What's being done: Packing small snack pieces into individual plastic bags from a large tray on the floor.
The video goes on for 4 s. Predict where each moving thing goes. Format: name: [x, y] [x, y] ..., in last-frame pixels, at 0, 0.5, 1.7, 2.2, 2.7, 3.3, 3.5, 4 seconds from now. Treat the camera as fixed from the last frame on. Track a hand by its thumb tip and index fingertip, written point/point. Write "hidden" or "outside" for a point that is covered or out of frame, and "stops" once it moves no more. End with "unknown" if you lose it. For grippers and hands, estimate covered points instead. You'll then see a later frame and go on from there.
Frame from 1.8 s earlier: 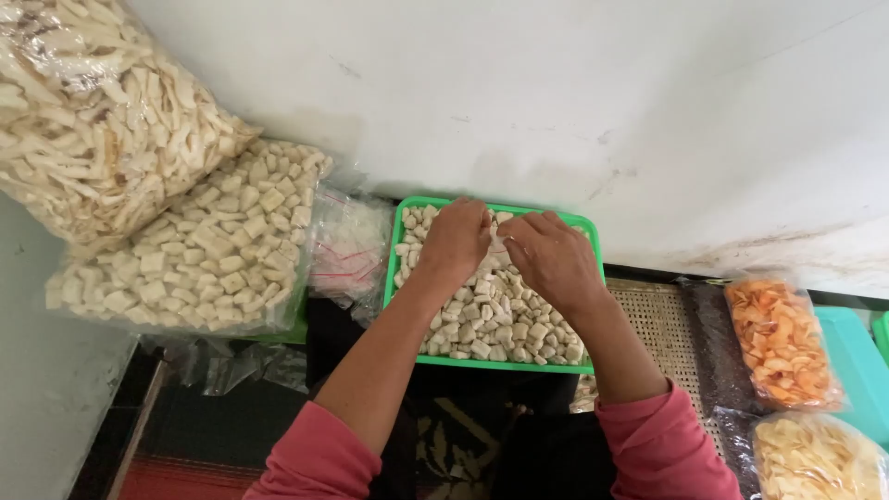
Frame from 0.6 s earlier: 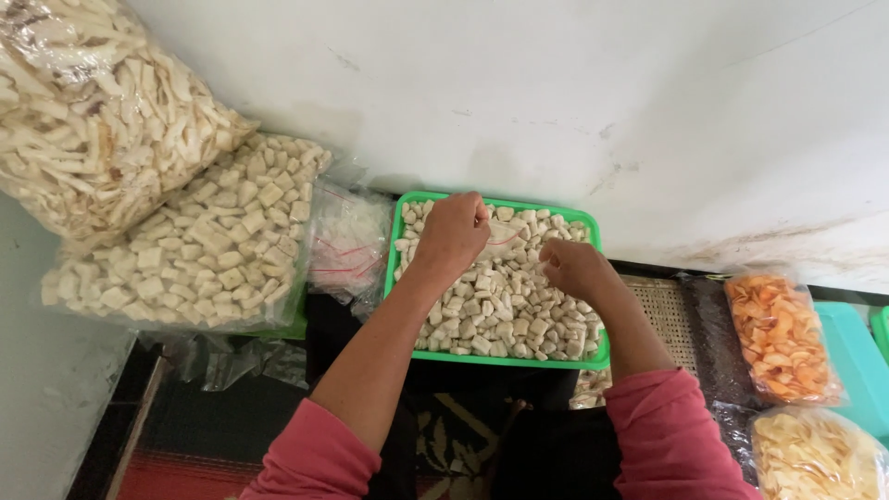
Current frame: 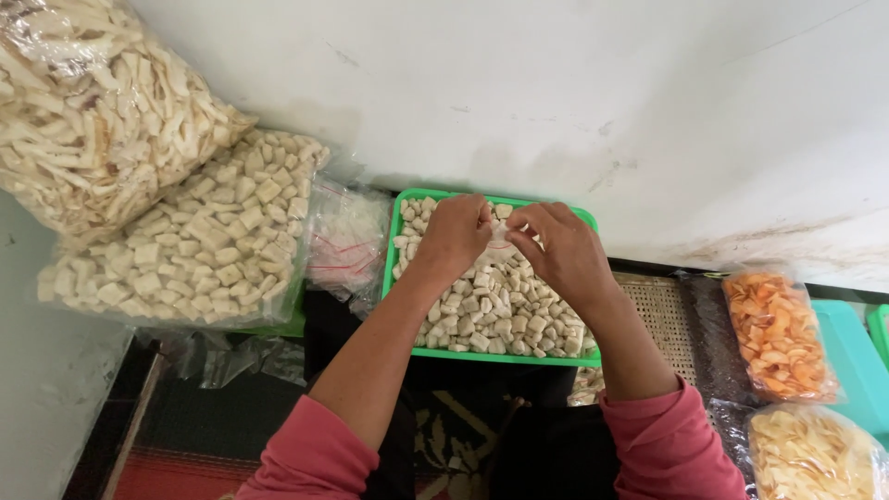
right hand: [510, 236]/[510, 227] [508, 243]/[512, 238] [537, 239]/[545, 231] [504, 238]/[503, 228] [552, 216]/[532, 210] [536, 264]/[531, 252] [542, 239]/[540, 226] [510, 242]/[501, 232]

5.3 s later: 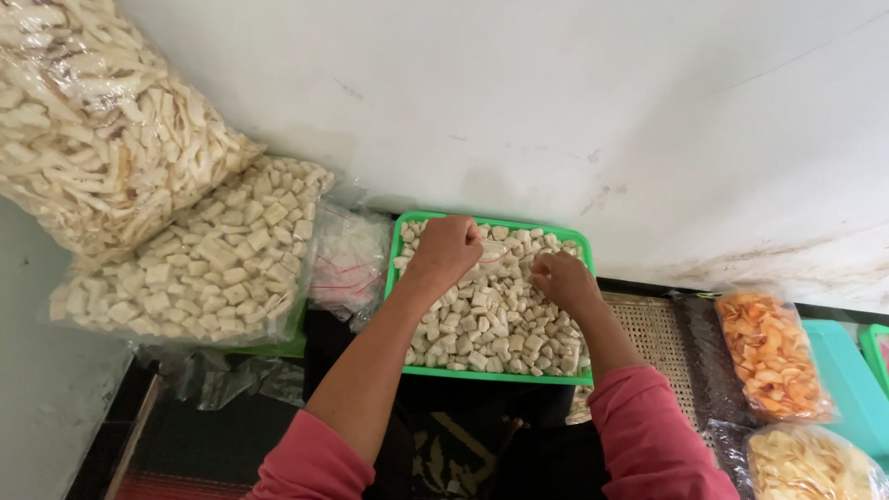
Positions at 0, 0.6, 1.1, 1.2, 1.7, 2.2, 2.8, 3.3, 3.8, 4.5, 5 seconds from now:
pale snack piece: [539, 269] [519, 228] hidden hidden hidden hidden hidden hidden hidden hidden hidden
right hand: [536, 281]/[536, 274] [525, 240]/[524, 225] [500, 261]/[500, 257] [498, 260]/[500, 254] [549, 234]/[542, 228] [536, 283]/[540, 280] [497, 249]/[497, 230] [496, 261]/[499, 248] [492, 272]/[491, 262] stops

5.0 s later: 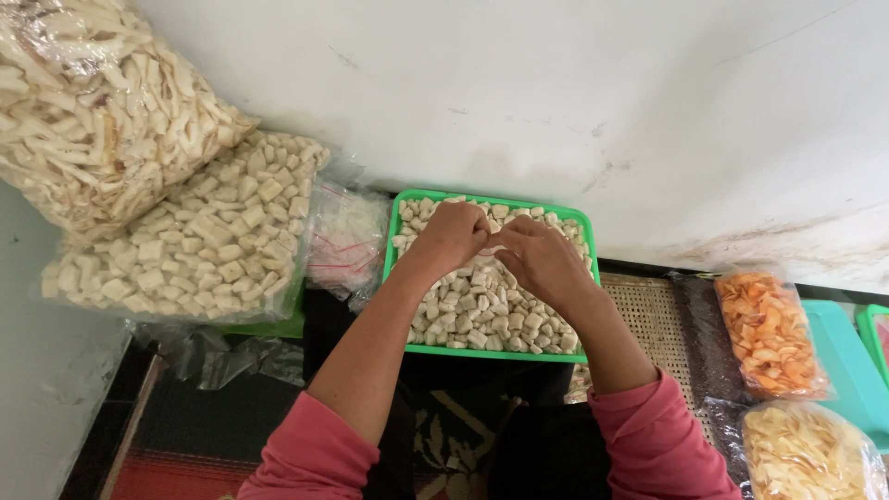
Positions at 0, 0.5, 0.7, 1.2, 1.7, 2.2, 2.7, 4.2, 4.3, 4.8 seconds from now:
small clear zip bag with red seal: [489, 258] [499, 249] [500, 247] [505, 234] [503, 235] [501, 243] [497, 248] [500, 257] [504, 257] [516, 272]
left hand: [480, 231]/[478, 247] [505, 249]/[501, 206] [494, 246]/[494, 232] [492, 244]/[480, 237] [491, 246]/[483, 237] [486, 248]/[478, 238] [489, 254]/[483, 241] [504, 240]/[504, 238] [507, 234]/[511, 238] [513, 237]/[518, 236]
right hand: [497, 257]/[494, 249] [512, 234]/[504, 226] [509, 232]/[502, 222] [516, 276]/[513, 267] [517, 273]/[522, 268] [520, 224]/[517, 215] [513, 230]/[515, 233] [523, 236]/[521, 234] [525, 234]/[526, 234] [532, 249]/[531, 243]

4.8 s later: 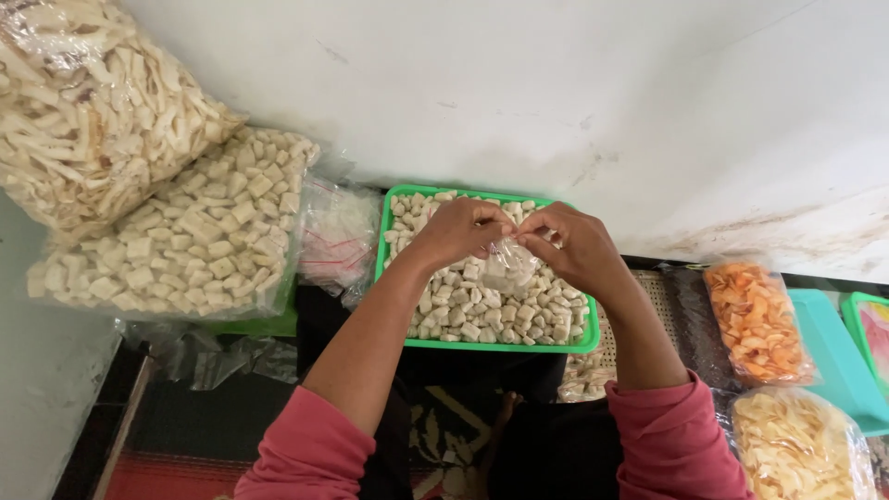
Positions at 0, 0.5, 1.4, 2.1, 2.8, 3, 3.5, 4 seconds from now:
small clear zip bag with red seal: [508, 265] [507, 270] [515, 261] [640, 258] [624, 278] [603, 275] [575, 271] [559, 272]
left hand: [506, 230]/[510, 229] [501, 232]/[504, 240] [506, 233]/[510, 235] [508, 227]/[523, 213] [466, 232]/[480, 228] [461, 240]/[473, 237] [445, 257]/[459, 248] [438, 262]/[449, 256]
right hand: [524, 242]/[524, 236] [522, 247]/[523, 243] [536, 242]/[535, 234] [667, 249]/[671, 244] [643, 278]/[641, 275] [620, 274]/[618, 273] [589, 265]/[586, 264] [574, 266]/[583, 263]

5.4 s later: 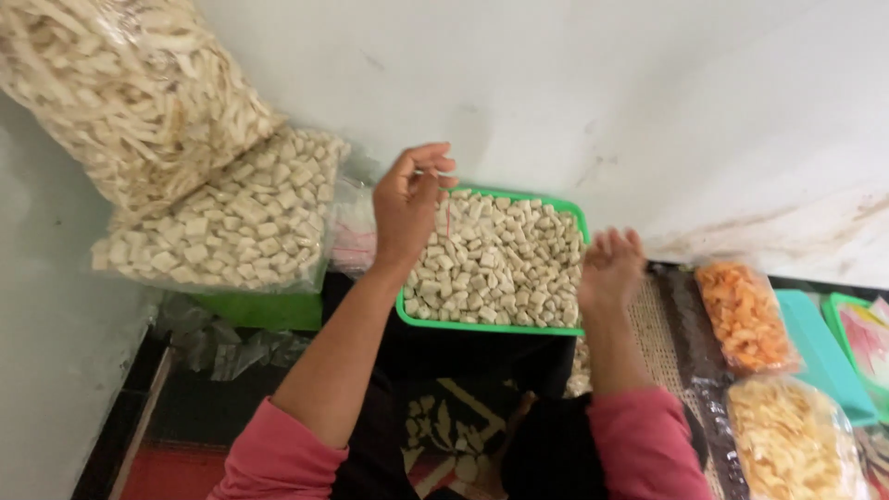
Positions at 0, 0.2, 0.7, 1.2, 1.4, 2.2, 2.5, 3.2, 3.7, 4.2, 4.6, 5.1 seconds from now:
small clear zip bag with red seal: [467, 219] [467, 219] [475, 227] [475, 213] [515, 237] [560, 259] [556, 256] [550, 260] [545, 278] [541, 281] [543, 276] [535, 267]
left hand: [430, 176]/[444, 148] [439, 177]/[455, 150] [427, 181]/[445, 163] [458, 201]/[457, 160] [501, 227]/[489, 177] [553, 254]/[551, 247] [552, 260]/[544, 258] [549, 279]/[532, 270] [541, 268]/[553, 258] [530, 272]/[526, 265] [528, 269]/[518, 268] [516, 256]/[515, 258]
right hand: [622, 238]/[633, 231] [597, 204]/[593, 194] [464, 232]/[461, 206] [492, 217]/[477, 206] [529, 223]/[514, 212] [565, 246]/[560, 237] [564, 245]/[563, 228] [561, 263]/[550, 255] [561, 277]/[559, 277] [559, 278]/[556, 276] [563, 272]/[555, 262] [586, 323]/[588, 319]

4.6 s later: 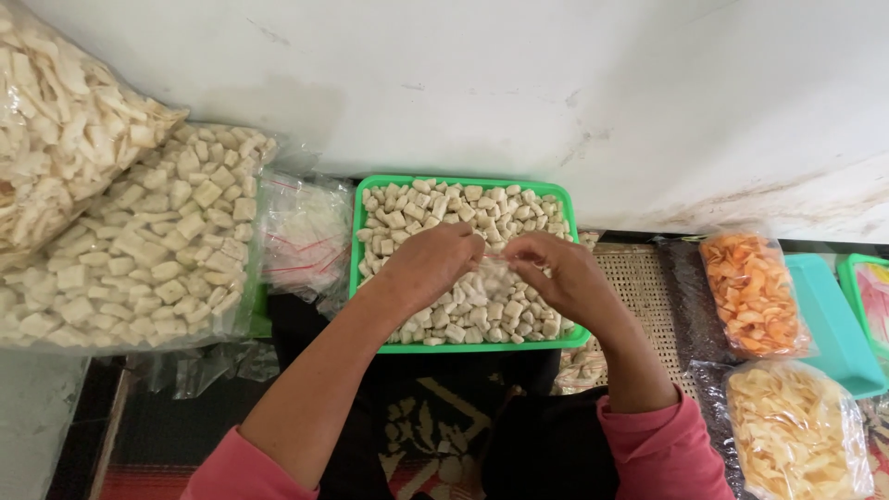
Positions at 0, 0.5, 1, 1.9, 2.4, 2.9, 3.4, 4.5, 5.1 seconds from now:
pale snack piece: hidden hidden hidden hidden hidden hidden [543, 277] [524, 258] [508, 252]
left hand: [474, 264]/[464, 263] [460, 250]/[458, 253] [461, 252]/[464, 257] [479, 262]/[478, 270] [479, 257]/[483, 268] [486, 263]/[484, 273] [474, 242]/[472, 246] [473, 243]/[470, 253] [481, 257]/[481, 261]
right hand: [513, 266]/[503, 254] [551, 311]/[554, 305] [538, 308]/[536, 288] [512, 267]/[507, 253] [506, 283]/[492, 271] [519, 293]/[491, 272] [549, 290]/[542, 273] [532, 270]/[527, 249] [520, 264]/[520, 250]

